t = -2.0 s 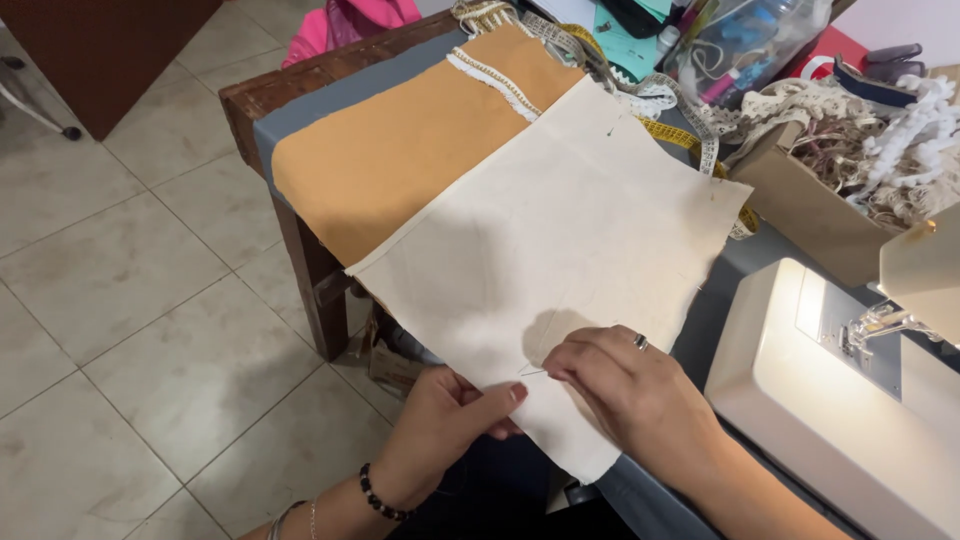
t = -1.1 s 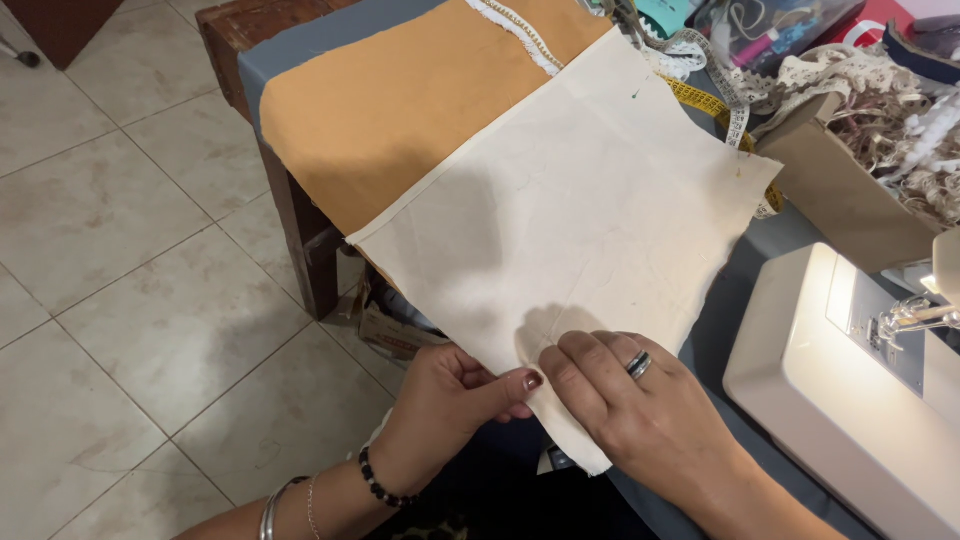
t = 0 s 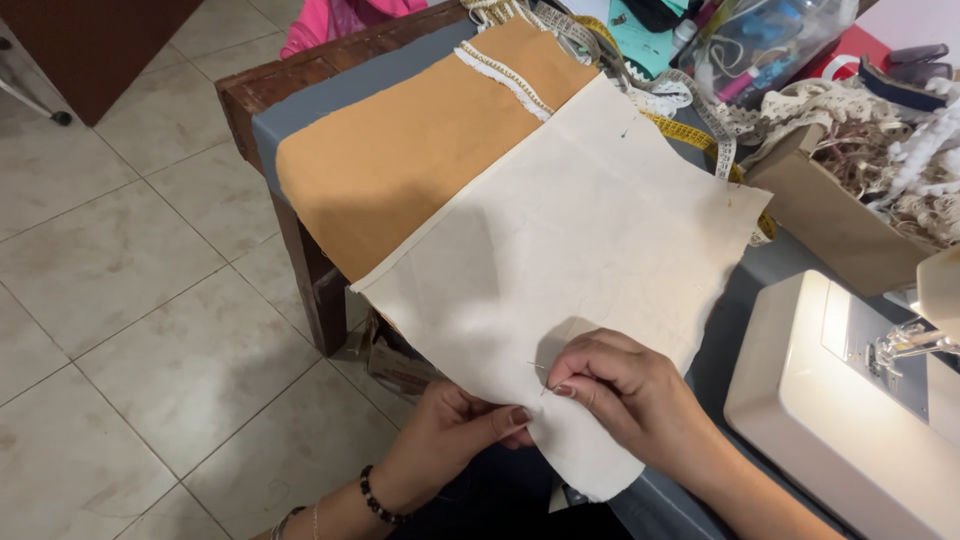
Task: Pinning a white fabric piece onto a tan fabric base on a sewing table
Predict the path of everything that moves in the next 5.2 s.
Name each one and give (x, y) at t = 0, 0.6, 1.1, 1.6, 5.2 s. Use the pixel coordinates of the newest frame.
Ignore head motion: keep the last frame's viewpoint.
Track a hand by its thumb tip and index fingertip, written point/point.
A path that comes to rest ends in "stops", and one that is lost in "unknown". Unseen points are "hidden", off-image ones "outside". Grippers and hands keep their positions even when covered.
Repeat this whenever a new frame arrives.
tan fabric with lace trim: (413, 147) (409, 150) (415, 148) (432, 136) hidden
left hand: (526, 416)/(533, 417) (525, 416)/(535, 415) (480, 387)/(487, 370) (473, 378)/(470, 350) unknown
right hand: (563, 381)/(551, 385) (550, 392)/(541, 395) (557, 401)/(552, 384) (601, 399)/(588, 392) unknown

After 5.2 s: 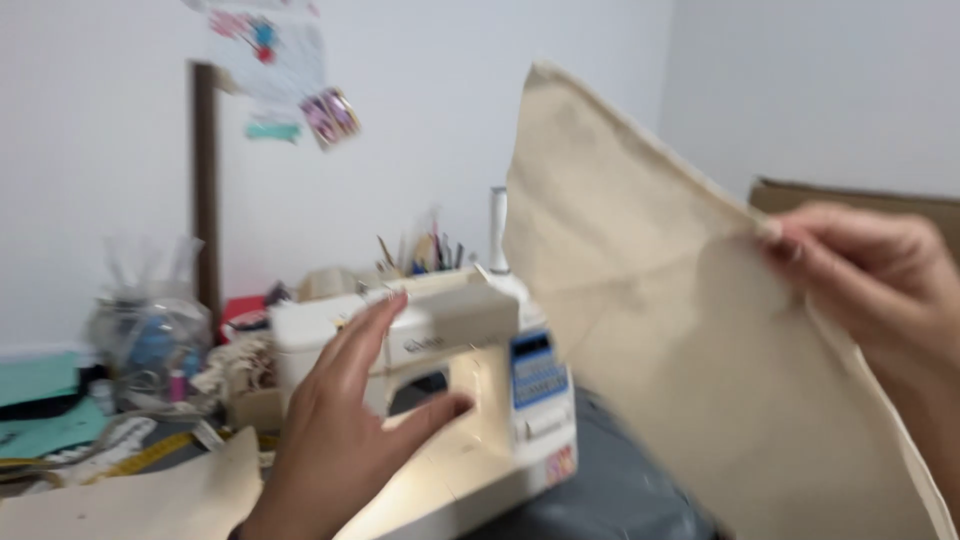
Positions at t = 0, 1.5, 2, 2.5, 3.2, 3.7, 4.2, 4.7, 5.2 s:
white fabric piece: (698, 337) outside outside hidden outside outside outside outside outside
left hand: (464, 402)/(402, 296) outside unknown

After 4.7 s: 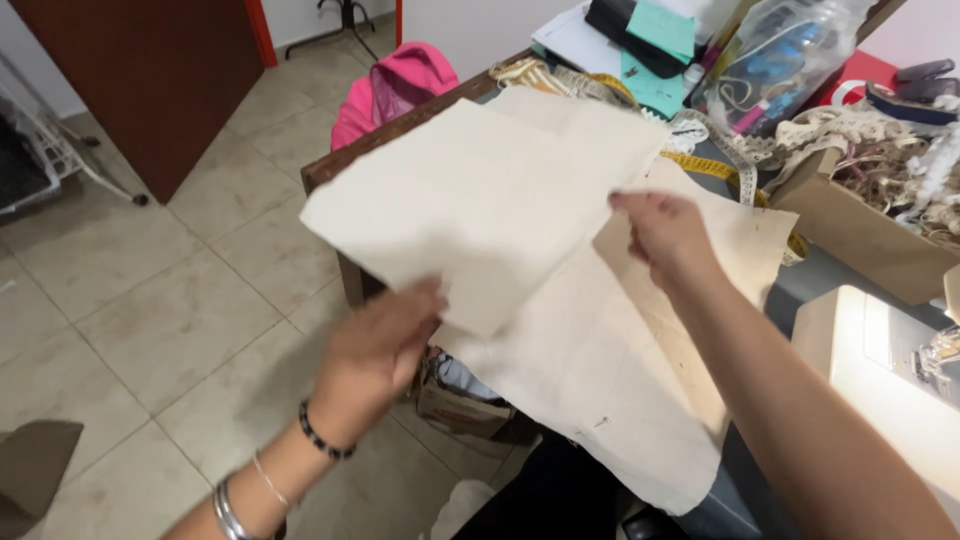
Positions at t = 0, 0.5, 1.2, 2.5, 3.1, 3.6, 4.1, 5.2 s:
white fabric piece: (615, 353) (615, 353) (615, 353) (615, 353) (615, 353) (615, 353) (615, 353) (649, 287)
tan fabric with lace trim: hidden hidden hidden hidden hidden (340, 264) (327, 248) hidden
white fabric piece: (480, 202) (498, 226) (514, 220) (513, 226) (497, 227) (475, 229) (491, 223) (496, 217)
left hand: (430, 316)/(444, 301) (439, 343)/(452, 324) (448, 342)/(458, 327) (386, 325)/(380, 311) (408, 313)/(405, 292) (360, 275)/(383, 277) (373, 264)/(370, 244) (486, 358)/(463, 323)
right hand: (611, 191)/(625, 210) (620, 179)/(645, 213) (641, 189)/(644, 200) (638, 188)/(638, 205) (636, 174)/(661, 166) (459, 425)/(438, 340) (476, 388)/(461, 354) (556, 318)/(535, 294)

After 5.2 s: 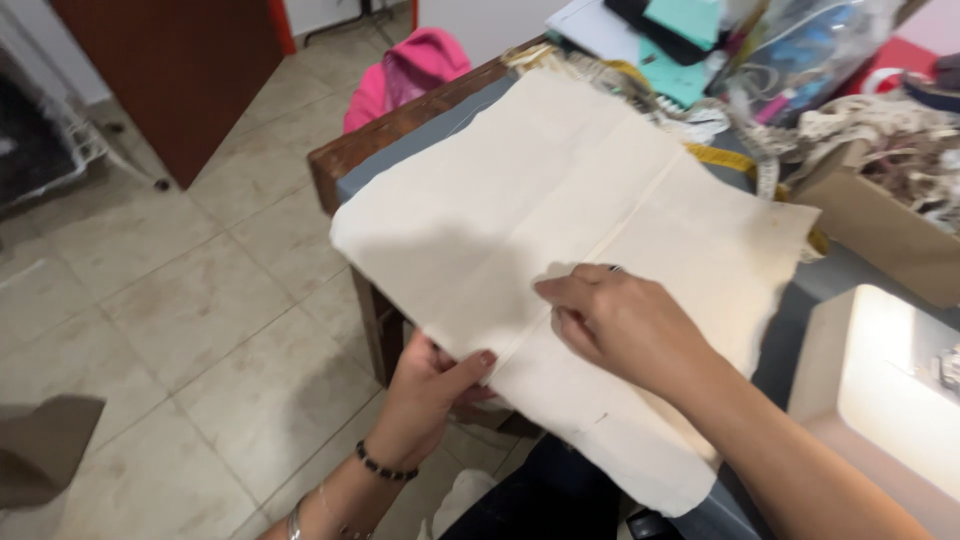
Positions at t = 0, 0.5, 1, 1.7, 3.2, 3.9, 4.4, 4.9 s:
white fabric piece: (660, 285) (722, 303) (696, 373) (707, 343) stops
white fabric piece: (502, 210) (497, 270) (501, 266) (504, 263) (494, 262) (497, 263) (515, 271) (514, 263)
right hand: (562, 315)/(542, 290) (599, 373)/(599, 315) (663, 193)/(639, 186) (648, 184)/(632, 178) (641, 197)/(649, 204) (649, 197)/(651, 202) (717, 168)/(713, 151) (692, 176)/(689, 164)

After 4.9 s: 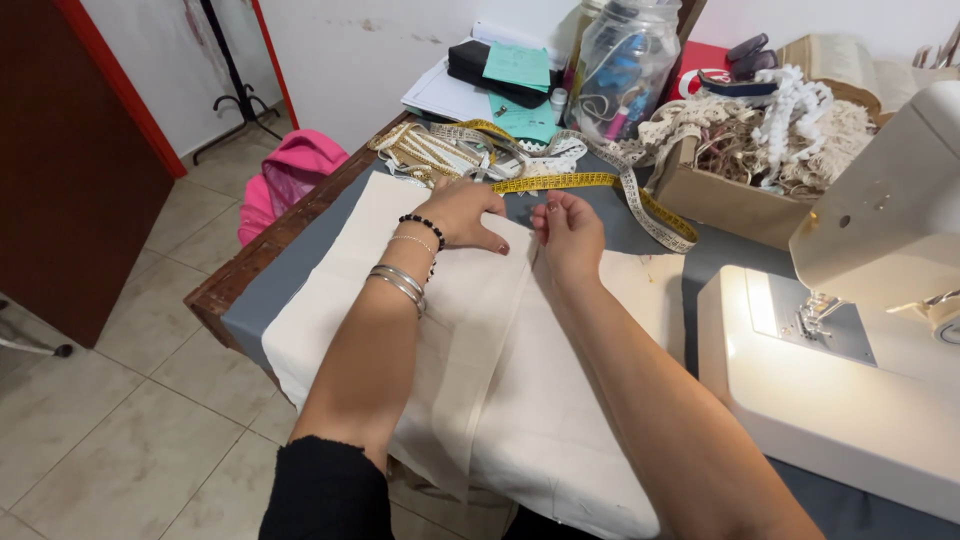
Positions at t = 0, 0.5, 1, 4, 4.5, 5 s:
white fabric piece: (420, 330) (419, 326) (421, 328) (384, 294) stops
left hand: (507, 251)/(502, 228) (495, 230)/(498, 225) (491, 235)/(497, 233) (17, 479)/outside (599, 330)/(538, 230) (518, 310)/(493, 230)
right hand: (553, 204)/(547, 195) (553, 185)/(553, 171) (555, 185)/(551, 179) (506, 488)/(490, 464) (566, 538)/(537, 529) (570, 449)/(563, 369)

